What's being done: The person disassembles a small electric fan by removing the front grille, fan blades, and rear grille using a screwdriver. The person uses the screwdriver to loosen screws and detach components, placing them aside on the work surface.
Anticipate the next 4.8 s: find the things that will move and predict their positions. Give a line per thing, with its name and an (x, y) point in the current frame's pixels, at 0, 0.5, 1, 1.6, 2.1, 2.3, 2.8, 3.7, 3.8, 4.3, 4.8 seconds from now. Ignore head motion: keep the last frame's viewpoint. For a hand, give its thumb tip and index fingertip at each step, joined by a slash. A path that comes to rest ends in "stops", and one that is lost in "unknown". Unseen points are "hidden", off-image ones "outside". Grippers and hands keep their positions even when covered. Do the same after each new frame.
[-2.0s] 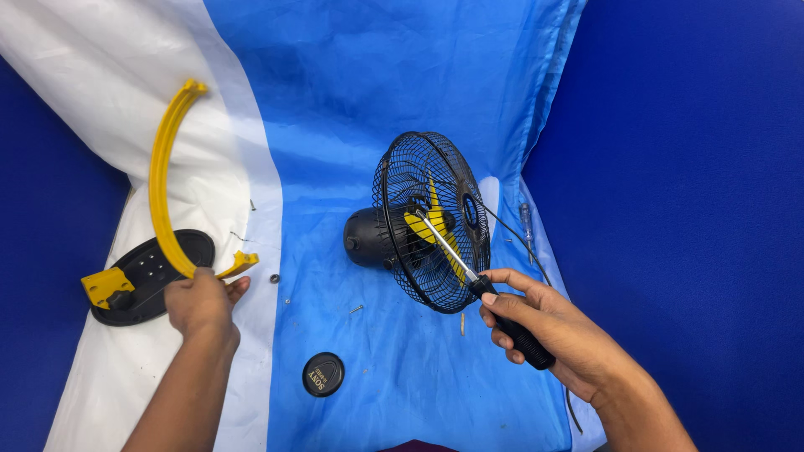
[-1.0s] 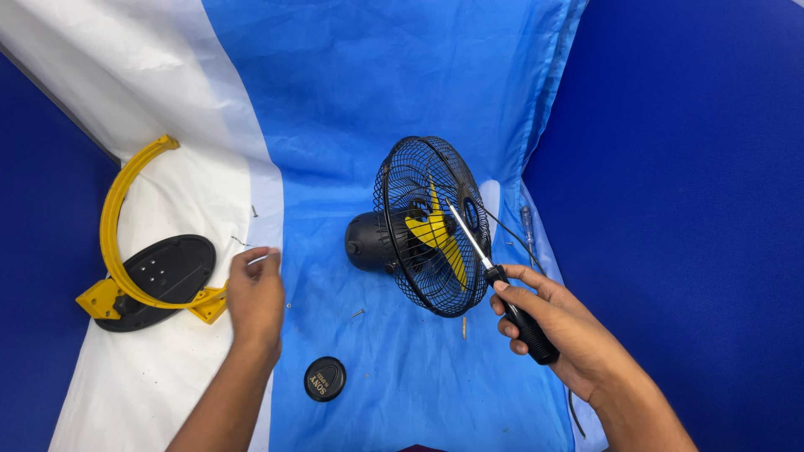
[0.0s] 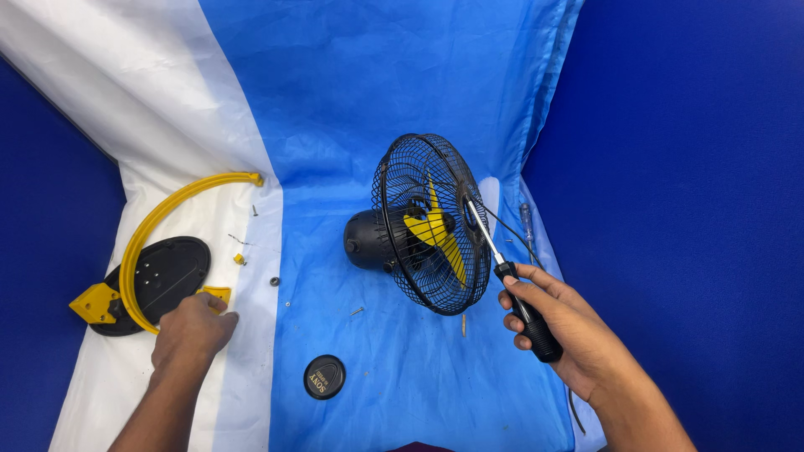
black-handled screwdriver: (511, 279) (506, 284) (502, 287) (509, 282) (518, 272) (519, 266) (507, 252) (499, 259) (497, 260) (472, 257) (456, 254)
black fan motor with rear grille: (398, 232) (398, 232) (398, 232) (407, 229) (367, 235) (371, 253) (368, 257) (359, 257) (357, 258) (348, 260) (333, 266)
black wire front grille: (464, 216) (464, 216) (464, 216) (467, 215) (405, 247) (399, 277) (395, 281) (374, 293) (371, 293) (352, 300) (333, 306)
yellow three-blade propeller: (435, 227) (435, 227) (435, 227) (439, 224) (383, 244) (385, 266) (381, 269) (367, 277) (365, 278) (352, 282) (336, 289)
small black cap nut: (448, 222) (448, 222) (448, 222) (452, 221) (391, 247) (391, 272) (386, 277) (370, 287) (368, 288) (352, 291) (335, 298)
left hand: (234, 320)/(221, 308) (329, 257)/(313, 253) (392, 228)/(395, 229) (390, 211)/(382, 208) (286, 170)/(311, 210) (296, 179)/(322, 210) (287, 202)/(303, 216) (348, 176)/(330, 180) (342, 179)/(325, 182) (311, 179)/(296, 184) (277, 194)/(260, 208)
right hand: (508, 282)/(497, 279) (505, 283)/(496, 281) (495, 289)/(485, 289) (497, 291)/(488, 292) (505, 287)/(494, 293) (502, 278)/(495, 288) (499, 267)/(485, 273) (483, 276)/(475, 285) (481, 276)/(477, 286) (446, 265)/(441, 282) (429, 276)/(431, 281)

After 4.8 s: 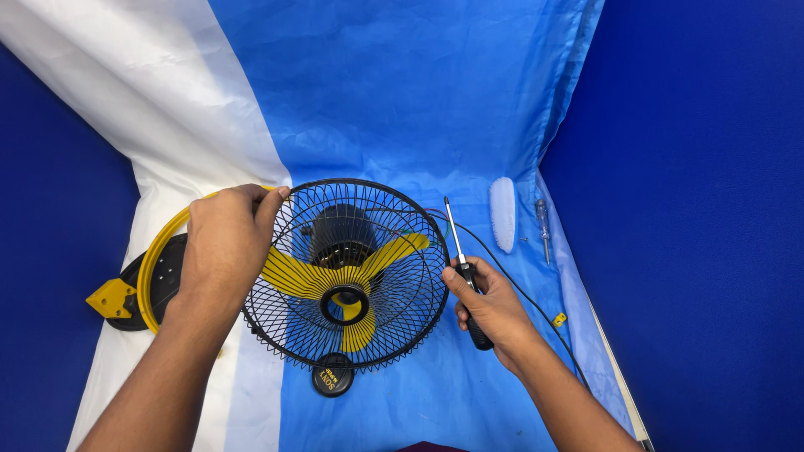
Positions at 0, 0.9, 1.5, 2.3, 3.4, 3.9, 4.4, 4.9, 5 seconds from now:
black-handled screwdriver: (466, 272) (467, 280) (490, 259) (478, 254) stops
black fan motor with rear grille: (344, 261) (350, 261) (360, 262) (362, 263) (371, 263) (369, 268) (353, 270) (358, 270) (358, 267)
black wire front grille: (344, 304) (358, 306) (370, 306) (375, 306) (385, 305) (383, 310) (356, 318) (366, 315) (366, 312)
yellow three-blade propeller: (347, 285) (357, 288) (366, 287) (371, 288) (379, 289) (376, 293) (356, 297) (363, 297) (364, 294)
small black cap nut: (345, 295) (358, 298) (367, 298) (373, 297) (382, 297) (379, 302) (357, 308) (366, 307) (366, 304)
left hand: (285, 187)/(270, 201) (297, 187)/(294, 190) (333, 203)/(312, 187) (302, 192)/(299, 189) (325, 185)/(325, 191) (303, 202)/(301, 191) (239, 265)/(250, 266) (243, 277)/(274, 277) (242, 283)/(269, 278)
right hand: (444, 270)/(446, 275) (458, 277)/(451, 279) (497, 271)/(507, 244) (461, 237)/(451, 235) (477, 253)/(472, 241) (482, 251)/(475, 246) (468, 296)/(447, 297) (468, 299)/(448, 308) (468, 303)/(448, 311)

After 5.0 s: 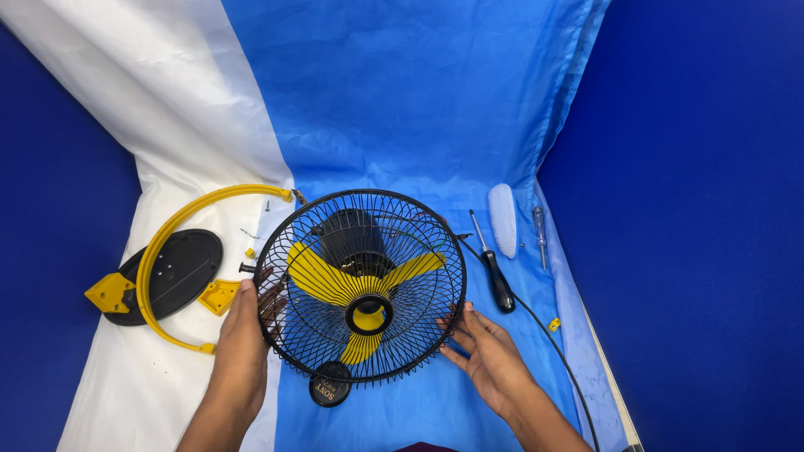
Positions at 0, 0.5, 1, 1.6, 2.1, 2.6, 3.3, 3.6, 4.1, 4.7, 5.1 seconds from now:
black fan motor with rear grille: (361, 269) (364, 268) (364, 264) (370, 266) (356, 243) (373, 245) (373, 244) (373, 242) (366, 241) (384, 252) (384, 259)
black wire front grille: (368, 314) (375, 312) (375, 307) (384, 308) (368, 245) (409, 238) (408, 229) (407, 228) (391, 224) (428, 268) (439, 280)
yellow three-blade propeller: (366, 295) (370, 294) (371, 290) (378, 291) (368, 242) (401, 242) (400, 236) (399, 234) (388, 230) (409, 260) (408, 266)
small black cap nut: (368, 305) (372, 303) (373, 299) (382, 300) (372, 247) (403, 242) (401, 234) (403, 231) (391, 230) (417, 264) (416, 270)
left hand: (245, 283)/(272, 279) (251, 316)/(286, 312) (257, 324)/(276, 326) (286, 352)/(286, 328) (303, 290)/(306, 311) (341, 282)/(316, 302) (340, 283)/(326, 305) (335, 278)/(323, 302) (313, 272)/(302, 296) (352, 301)/(310, 294) (352, 322)/(308, 305)
right hand: (468, 305)/(448, 313) (450, 337)/(434, 339) (449, 337)/(441, 337) (450, 340)/(441, 338) (460, 293)/(456, 283) (459, 310)/(451, 304) (466, 295)/(447, 302) (468, 296)/(449, 304) (462, 309)/(454, 304) (473, 312)/(467, 298) (487, 294)/(473, 301)

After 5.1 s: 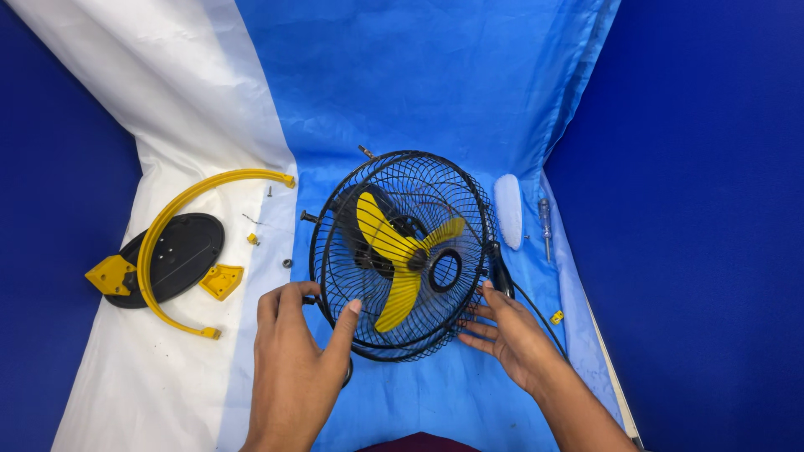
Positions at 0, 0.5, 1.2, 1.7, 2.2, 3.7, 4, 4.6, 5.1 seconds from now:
black fan motor with rear grille: (387, 249) (393, 243) (393, 243) (393, 243) (393, 243) (394, 244) (393, 246) (391, 239) (392, 233)
black wire front grille: (442, 270) (452, 229) (246, 1) (223, 190) (228, 233) (237, 240) stops
yellow three-blade propeller: (411, 256) (419, 253) (419, 253) (419, 253) (419, 253) (419, 253) (419, 253) (414, 232) (405, 212)
small black cap nut: (418, 260) (427, 257) (427, 257) (427, 257) (427, 257) (427, 257) (427, 257) (419, 232) (406, 207)
left hand: (356, 309)/(311, 291) (371, 261)/(344, 237) (101, 117)/(38, 103) (250, 233)/(240, 201) (235, 294)/(237, 273) (367, 270)/(349, 261) (346, 264)/(353, 263) (328, 250)/(344, 261) (319, 248)/(354, 263)
right hand: (488, 286)/(473, 293) (502, 259)/(484, 271) (470, 254)/(455, 249) (464, 271)/(451, 268) (471, 271)/(458, 267) (469, 301)/(472, 291) (470, 302)/(474, 292) (483, 278)/(488, 275) (503, 245)/(496, 236)

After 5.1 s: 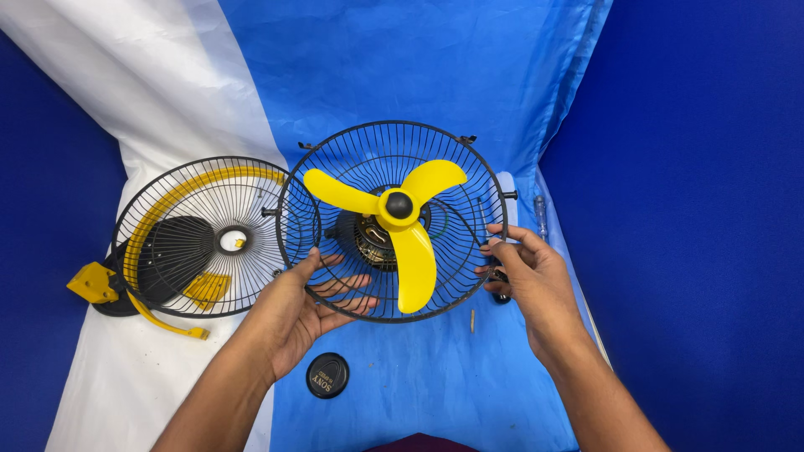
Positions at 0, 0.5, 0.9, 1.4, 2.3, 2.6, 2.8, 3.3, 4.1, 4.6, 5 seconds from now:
black fan motor with rear grille: (384, 231) (357, 218) (368, 222) (369, 223) (360, 220) (360, 220) (361, 221) (362, 223) (366, 208) (357, 199) (363, 205)
yellow three-blade propeller: (397, 210) (369, 199) (389, 210) (390, 209) (380, 202) (381, 202) (381, 203) (384, 209) (381, 189) (373, 178) (383, 182)
small black cap nut: (398, 205) (371, 195) (395, 206) (397, 206) (407, 202) (436, 207) (466, 213) (431, 238) stops
left hand: (312, 247)/(348, 262) (300, 251)/(326, 257) (318, 252)/(337, 257) (323, 249)/(339, 260) (311, 252)/(338, 259) (312, 254)/(336, 261) (314, 251)/(334, 261) (317, 252)/(337, 264) (282, 249)/(306, 241) (363, 232)/(326, 181) (380, 231)/(356, 191)
right hand: (494, 242)/(488, 233) (444, 218)/(442, 194) (388, 212)/(393, 187) (385, 211)/(398, 192) (398, 208)/(399, 186) (415, 214)/(428, 194) (440, 212)/(453, 202) (514, 220)/(543, 196) (459, 226)/(459, 216) (450, 220)/(449, 211) (455, 234)/(454, 224)

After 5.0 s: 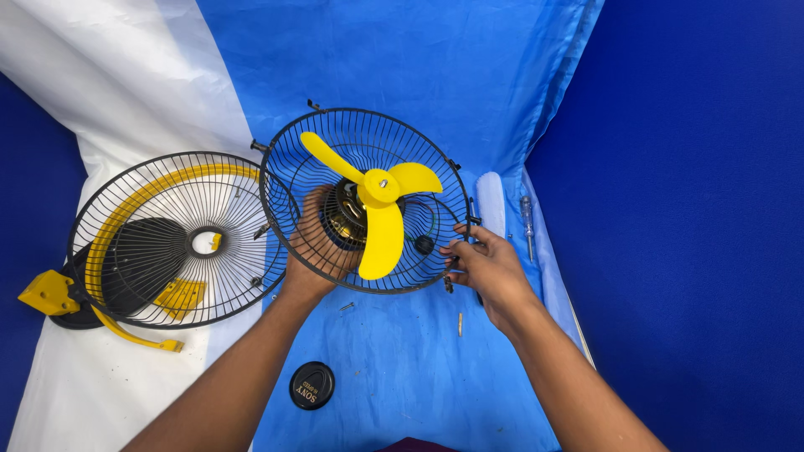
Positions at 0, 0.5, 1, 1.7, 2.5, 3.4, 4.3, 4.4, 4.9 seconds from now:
black fan motor with rear grille: (358, 211) (364, 257) (356, 263) (359, 268) (365, 276) (362, 268) (370, 263) stops
yellow three-blade propeller: (379, 187) (375, 229) (360, 237) (370, 241) (380, 252) stops
left hand: (376, 238)/(351, 196) (365, 275)/(352, 245) (366, 277)/(337, 233) (388, 303)/(345, 246) (394, 313)/(371, 259) (211, 290)/(222, 262) (359, 275)/(352, 258) (367, 277)/(356, 252) (379, 299)/(363, 253)
right hand: (454, 242)/(453, 231) (465, 266)/(465, 252) (440, 240)/(461, 211) (360, 274)/(362, 222) (373, 287)/(371, 232) (362, 276)/(375, 231) (367, 274)/(373, 221) (370, 275)/(371, 224) (375, 279)/(368, 229)

